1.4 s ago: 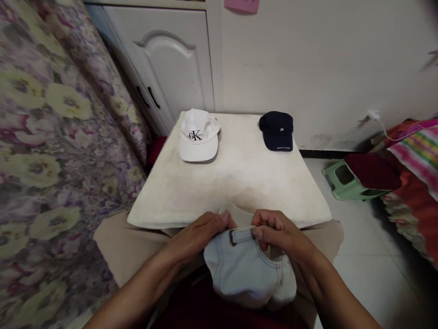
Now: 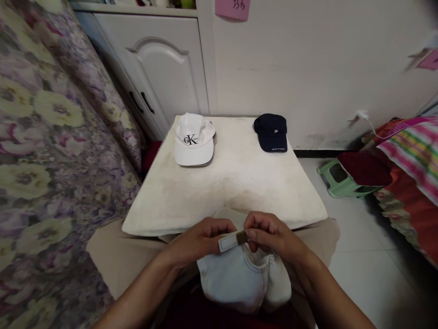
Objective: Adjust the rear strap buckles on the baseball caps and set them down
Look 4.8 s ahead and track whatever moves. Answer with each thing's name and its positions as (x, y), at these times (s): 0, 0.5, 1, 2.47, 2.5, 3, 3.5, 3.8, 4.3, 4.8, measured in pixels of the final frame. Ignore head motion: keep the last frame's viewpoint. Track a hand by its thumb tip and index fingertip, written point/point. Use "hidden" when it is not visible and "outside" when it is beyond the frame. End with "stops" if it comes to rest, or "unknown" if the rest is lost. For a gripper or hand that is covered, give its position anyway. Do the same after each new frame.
light blue baseball cap: (241, 270) (243, 272) (244, 270) (243, 272) (243, 272) (243, 272) (243, 272) (245, 273) (248, 273) (248, 276)
left hand: (239, 243)/(235, 246) (241, 234)/(233, 242) (240, 234)/(237, 241) (232, 249)/(229, 250) (233, 249)/(230, 251) (238, 248)/(231, 255) (240, 248)/(231, 255) (245, 252)/(235, 257) (241, 238)/(231, 259) (247, 256)/(233, 261)
right hand: (245, 234)/(248, 238) (242, 243)/(242, 223) (253, 220)/(250, 222) (251, 247)/(248, 250) (250, 248)/(247, 251) (244, 251)/(245, 255) (243, 249)/(246, 255) (240, 251)/(250, 250) (242, 258)/(250, 252) (244, 253)/(250, 249)

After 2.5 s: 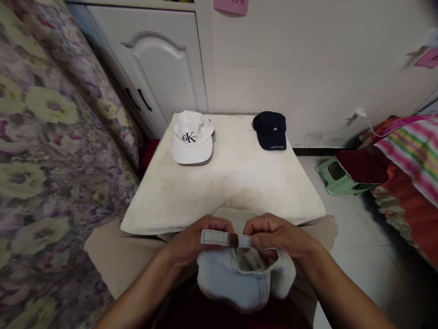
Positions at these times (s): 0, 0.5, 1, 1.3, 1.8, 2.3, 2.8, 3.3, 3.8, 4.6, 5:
light blue baseball cap: (244, 270) (244, 270) (244, 269) (246, 271) (248, 271) (249, 273) (247, 261) (246, 266) (245, 261) (258, 232) (254, 246)
left hand: (234, 247)/(231, 249) (239, 246)/(232, 253) (241, 245)/(232, 253) (246, 250)/(235, 254) (241, 236)/(232, 257) (248, 253)/(233, 258) (229, 223)/(227, 246) (240, 247)/(232, 251) (216, 234)/(213, 228) (212, 204)/(208, 201) (235, 253)/(228, 253)
right hand: (251, 245)/(247, 249) (244, 249)/(245, 253) (244, 246)/(246, 253) (240, 248)/(251, 247) (242, 255)/(250, 250) (244, 251)/(250, 247) (248, 238)/(250, 238) (252, 239)/(251, 240) (276, 232)/(268, 232) (313, 218)/(300, 213) (299, 266)/(279, 248)

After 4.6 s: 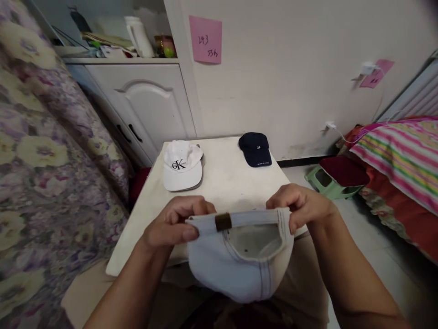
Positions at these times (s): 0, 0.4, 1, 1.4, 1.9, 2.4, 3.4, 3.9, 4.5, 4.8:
light blue baseball cap: (240, 254) (245, 270) (244, 287) (229, 285) (233, 300) (235, 293) (238, 276) (244, 272) (244, 278) (245, 279)
left hand: (194, 233)/(193, 230) (226, 280)/(221, 282) (232, 275)/(237, 268) (223, 262)/(228, 256) (231, 272)/(232, 269) (232, 281)/(233, 268) (225, 271)/(230, 262) (230, 261)/(235, 269) (238, 276)/(237, 281) (241, 273)/(239, 278)
right hand: (289, 233)/(280, 229) (290, 285)/(271, 268) (245, 280)/(246, 272) (232, 273)/(232, 261) (233, 289)/(239, 279) (237, 277)/(245, 278) (243, 265)/(253, 264) (249, 269)/(259, 267) (246, 272)/(254, 270) (250, 271)/(258, 271)

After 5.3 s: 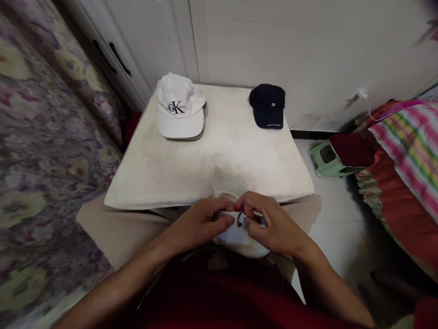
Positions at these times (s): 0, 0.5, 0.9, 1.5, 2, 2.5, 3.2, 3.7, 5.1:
left hand: (234, 220)/(234, 223) (238, 220)/(234, 225) (235, 218)/(235, 225) (236, 218)/(233, 227) (236, 216)/(233, 226) (234, 217)/(229, 226) (238, 216)/(232, 227) (240, 212)/(236, 222) (232, 220)/(223, 227)
right hand: (250, 221)/(256, 221) (248, 222)/(253, 222) (242, 220)/(249, 223) (242, 220)/(243, 216) (244, 223)/(244, 213) (245, 223)/(244, 217) (241, 223)/(242, 223) (242, 221)/(245, 222) (241, 228)/(245, 229)

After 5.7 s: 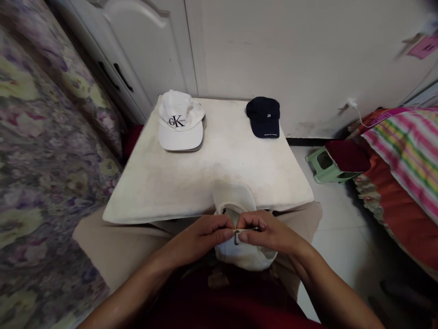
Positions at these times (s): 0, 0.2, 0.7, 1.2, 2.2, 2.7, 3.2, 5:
light blue baseball cap: (242, 238) (242, 238) (238, 234) (235, 234) (225, 229) (215, 226) (223, 205) (224, 200)
left hand: (236, 231)/(230, 243) (239, 241)/(234, 245) (231, 235)/(225, 244) (224, 231)/(216, 242) (205, 227)/(204, 230) (170, 172)/(189, 169) (180, 170)/(181, 168) (195, 174)/(197, 177)
right hand: (237, 240)/(244, 240) (237, 240)/(244, 241) (245, 242)/(246, 239) (258, 236)/(254, 235) (267, 226)/(263, 223) (270, 191)/(263, 190) (255, 169)/(250, 165) unknown

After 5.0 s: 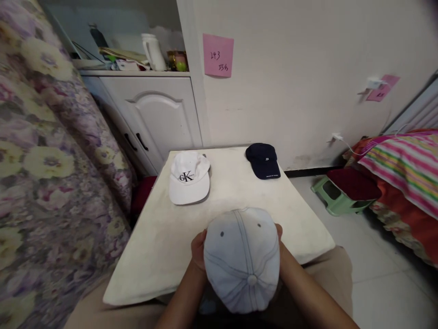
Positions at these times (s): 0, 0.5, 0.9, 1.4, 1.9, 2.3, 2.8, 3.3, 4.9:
light blue baseball cap: (242, 259) (240, 246) (242, 246) (243, 248) (246, 252) (242, 257) (230, 245) (240, 235) (227, 161)
left hand: (209, 230)/(212, 234) (218, 214)/(225, 215) (225, 223)/(225, 222) (220, 220)/(222, 219) (215, 225)/(217, 221) (214, 219)/(225, 216) (206, 209)/(225, 203) (216, 211)/(224, 205) (217, 219)/(218, 218)

